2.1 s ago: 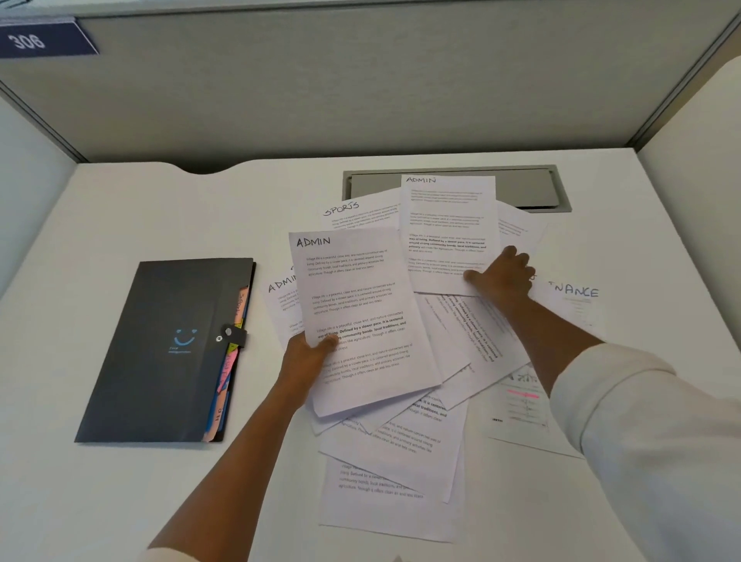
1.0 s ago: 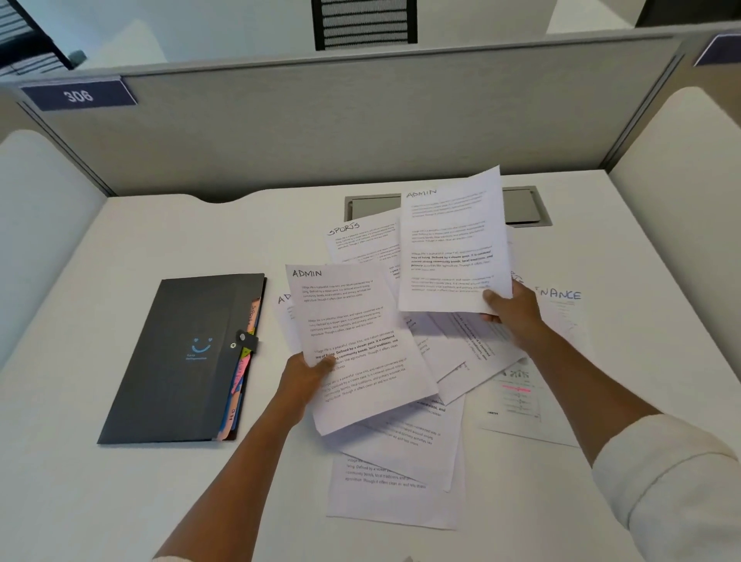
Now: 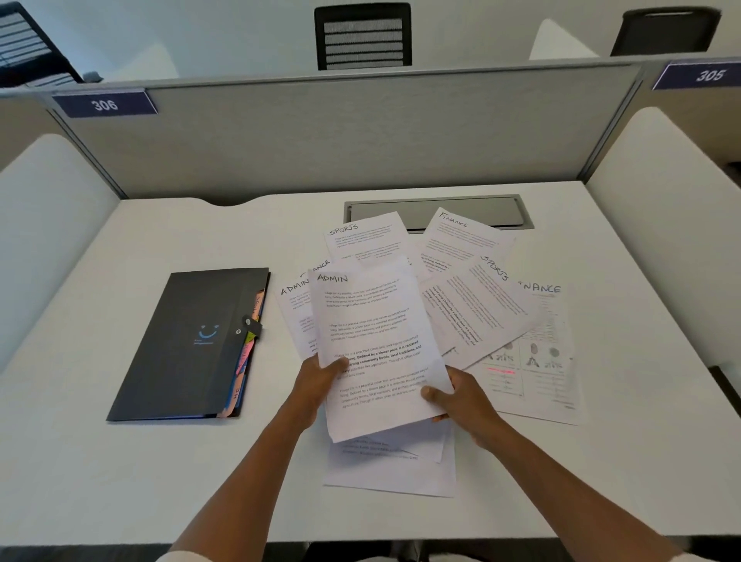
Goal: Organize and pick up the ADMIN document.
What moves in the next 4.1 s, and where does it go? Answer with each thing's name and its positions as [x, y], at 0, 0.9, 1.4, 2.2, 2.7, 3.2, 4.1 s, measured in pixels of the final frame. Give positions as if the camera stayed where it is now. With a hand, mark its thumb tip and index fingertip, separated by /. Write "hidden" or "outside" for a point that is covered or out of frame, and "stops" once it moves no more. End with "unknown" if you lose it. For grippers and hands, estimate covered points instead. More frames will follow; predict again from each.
white ADMIN paper stack: [380, 349] [394, 324] [398, 317] [340, 354] [288, 353] [277, 346] [288, 350]
white ADMIN sheet: [299, 313] [299, 313] [299, 313] [299, 313] [347, 319] [343, 317] [391, 273]
left hand: [348, 358]/[346, 350] [356, 341]/[352, 324] [367, 337]/[365, 323] [304, 355]/[306, 354] [254, 356]/[256, 353] [243, 347]/[244, 346] [257, 350]/[259, 347]
right hand: [422, 387]/[424, 373] [427, 331]/[433, 317] [434, 332]/[434, 321] [418, 350]/[412, 349] [380, 353]/[406, 324] [380, 355]/[411, 332] [443, 317]/[449, 313]

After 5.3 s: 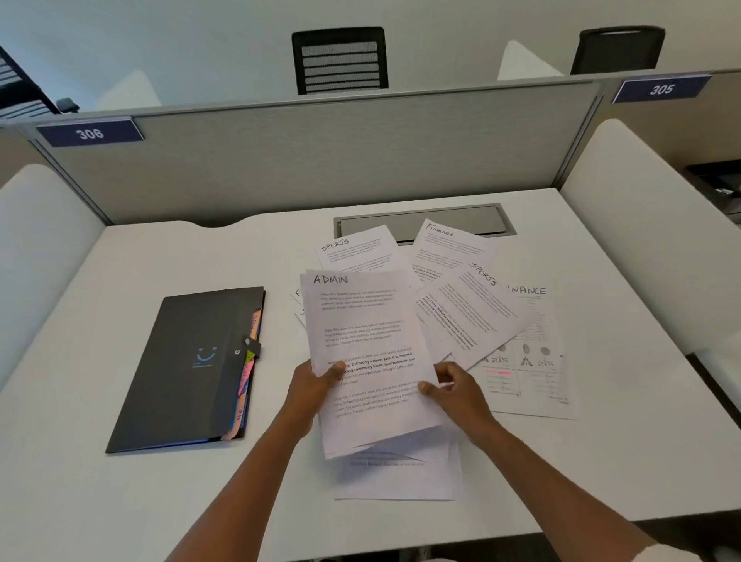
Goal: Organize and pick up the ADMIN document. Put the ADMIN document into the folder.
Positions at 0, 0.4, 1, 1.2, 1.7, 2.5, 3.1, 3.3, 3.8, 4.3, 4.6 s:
white ADMIN paper stack: [373, 359] [404, 336] [407, 320] [406, 322] [408, 323] [399, 328] [354, 347] [355, 348] [349, 366] [343, 369] [337, 368]
left hand: [348, 362]/[346, 358] [371, 347]/[371, 336] [377, 335]/[374, 319] [373, 339]/[377, 328] [377, 345]/[377, 334] [371, 344]/[373, 344] [318, 367]/[322, 364] [274, 367]/[283, 366] [239, 394]/[207, 371] [219, 389]/[211, 354] [214, 382]/[208, 382]
right hand: [421, 378]/[431, 368] [436, 333]/[439, 318] [444, 325]/[445, 314] [442, 334]/[446, 315] [443, 347]/[447, 331] [436, 354]/[447, 332] [384, 369]/[384, 358] [381, 370]/[382, 361] [369, 390]/[374, 383] [362, 393]/[370, 386] [358, 391]/[365, 382]

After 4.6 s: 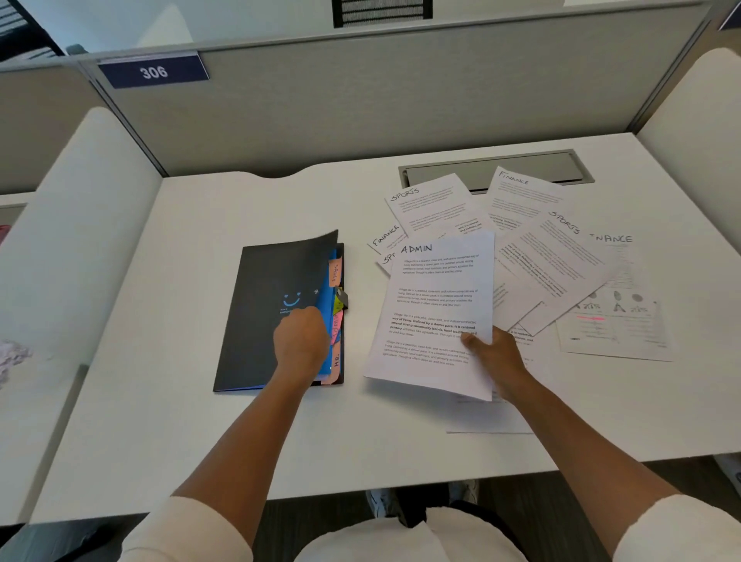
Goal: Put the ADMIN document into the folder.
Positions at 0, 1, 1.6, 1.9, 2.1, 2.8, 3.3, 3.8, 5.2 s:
white ADMIN paper stack: [437, 313] [439, 317] [441, 310] [436, 303] [434, 299] [405, 267] [358, 282] [344, 284] hidden
black smiley-face folder: [281, 313] [287, 304] [288, 301] [290, 297] [288, 297] [288, 291] [284, 289] [283, 287] [289, 289]
left hand: [321, 325]/[314, 325] [329, 346]/[323, 312] [336, 346]/[315, 309] [336, 335]/[318, 300] [334, 344]/[316, 300] [330, 333]/[314, 290] [331, 332]/[313, 288] [343, 337]/[312, 286] [349, 340]/[328, 295]
right hand: [463, 334]/[465, 326] [467, 337]/[468, 331] [470, 330]/[469, 323] [466, 324]/[466, 317] [463, 319]/[464, 312] [428, 288]/[431, 281] [379, 295]/[381, 286] [366, 293]/[367, 289] [367, 295]/[369, 288]

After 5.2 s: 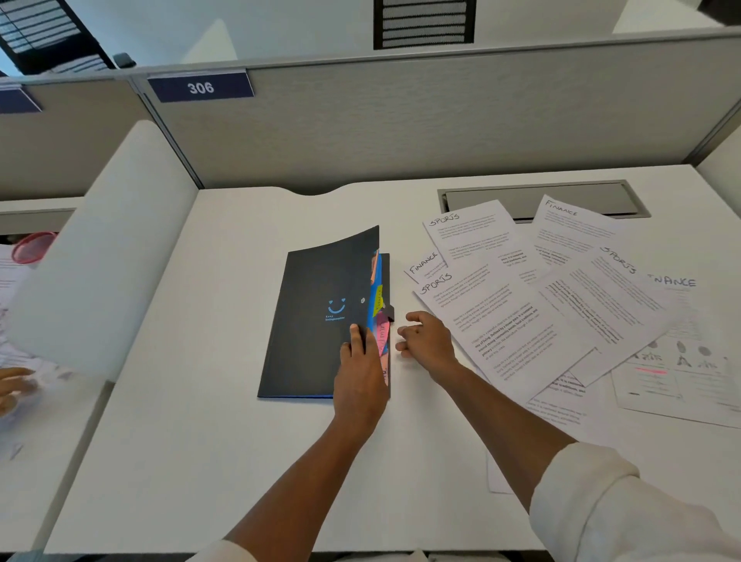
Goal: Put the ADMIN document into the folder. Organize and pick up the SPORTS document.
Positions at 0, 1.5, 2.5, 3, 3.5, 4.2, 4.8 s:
white SPORTS paper stack: [504, 324] [538, 321] [544, 328] [547, 341] [548, 343] [550, 340] [544, 338]
white SPORTS sheet: [608, 309] [608, 309] [596, 312] [591, 305] [585, 298] [577, 288] [566, 288]
left hand: [385, 377]/[365, 328] [475, 346]/[479, 352] [477, 338]/[473, 334] [478, 349]/[475, 344] stops
right hand: [406, 329]/[407, 321] [574, 339]/[574, 318] [647, 341]/[662, 339] unknown

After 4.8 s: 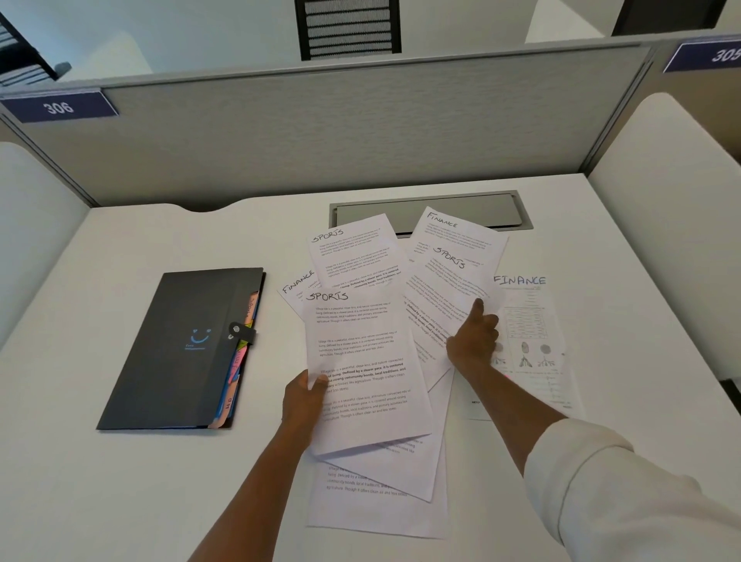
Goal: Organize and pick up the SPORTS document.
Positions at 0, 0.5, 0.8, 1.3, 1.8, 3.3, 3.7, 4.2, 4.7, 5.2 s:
white SPORTS paper stack: [366, 365] [372, 354] [387, 349] [388, 347] [384, 336] [326, 366] [333, 365] [332, 365] [328, 366] [319, 389]
white SPORTS sheet: [443, 304] [454, 319] [456, 346] hidden hidden hidden hidden hidden hidden hidden
white SPORTS sheet: [358, 255] [358, 255] [358, 255] [358, 255] [358, 255] [358, 255] [346, 256] [344, 251] [392, 216] [364, 335]
left hand: [321, 372]/[324, 372] [327, 367]/[333, 367] [340, 360]/[348, 359] [345, 360]/[344, 352] [345, 365]/[344, 349] [301, 383]/[300, 379] [302, 380]/[302, 377] [302, 378]/[302, 378] [298, 380]/[298, 376] [307, 389]/[306, 388]
right hand: [453, 339]/[484, 302] [476, 316]/[470, 312] [453, 322]/[446, 314] [428, 335]/[428, 328] [426, 346]/[430, 332] [424, 320]/[422, 319] [409, 292]/[434, 279] [413, 290]/[419, 283] [451, 257]/[453, 251] [430, 359]/[434, 351]

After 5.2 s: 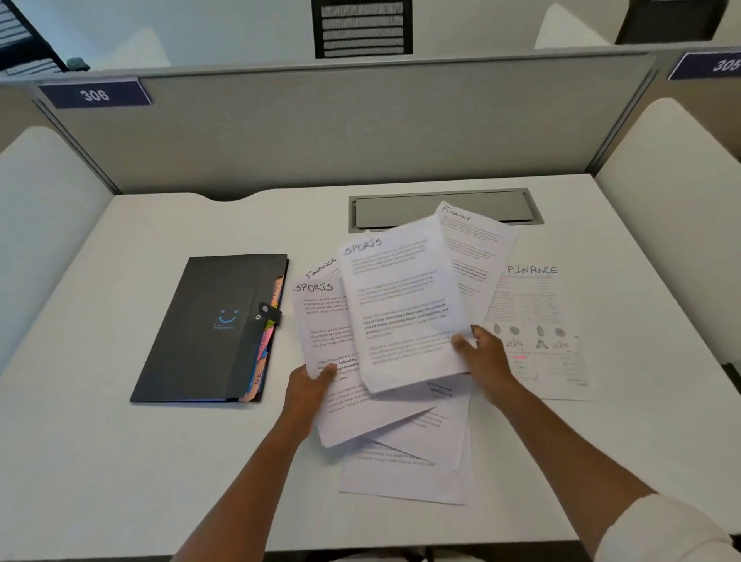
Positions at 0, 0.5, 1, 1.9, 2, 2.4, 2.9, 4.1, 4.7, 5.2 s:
white SPORTS paper stack: [347, 365] [375, 366] [398, 339] [409, 328] [406, 325] [356, 360] [353, 376] [339, 374] [347, 378] [370, 381]
white SPORTS sheet: [431, 419] [431, 419] [431, 419] [431, 419] [431, 419] [431, 419] [449, 424] [420, 406] [489, 400] [619, 380]
left hand: [336, 365]/[335, 364] [351, 377]/[346, 374] [367, 359]/[365, 347] [377, 352]/[372, 336] [373, 348]/[369, 337] [326, 363]/[321, 357] [324, 376]/[319, 370] [309, 376]/[305, 369] [318, 378]/[313, 372] [345, 376]/[343, 370]
right hand: [453, 339]/[455, 332] [431, 383]/[428, 374] [443, 348]/[446, 330] [446, 341]/[444, 330] [444, 340]/[443, 328] [461, 377]/[471, 366] [436, 384]/[476, 368] [445, 383]/[479, 367] [480, 354]/[497, 342] [509, 321]/[524, 308]

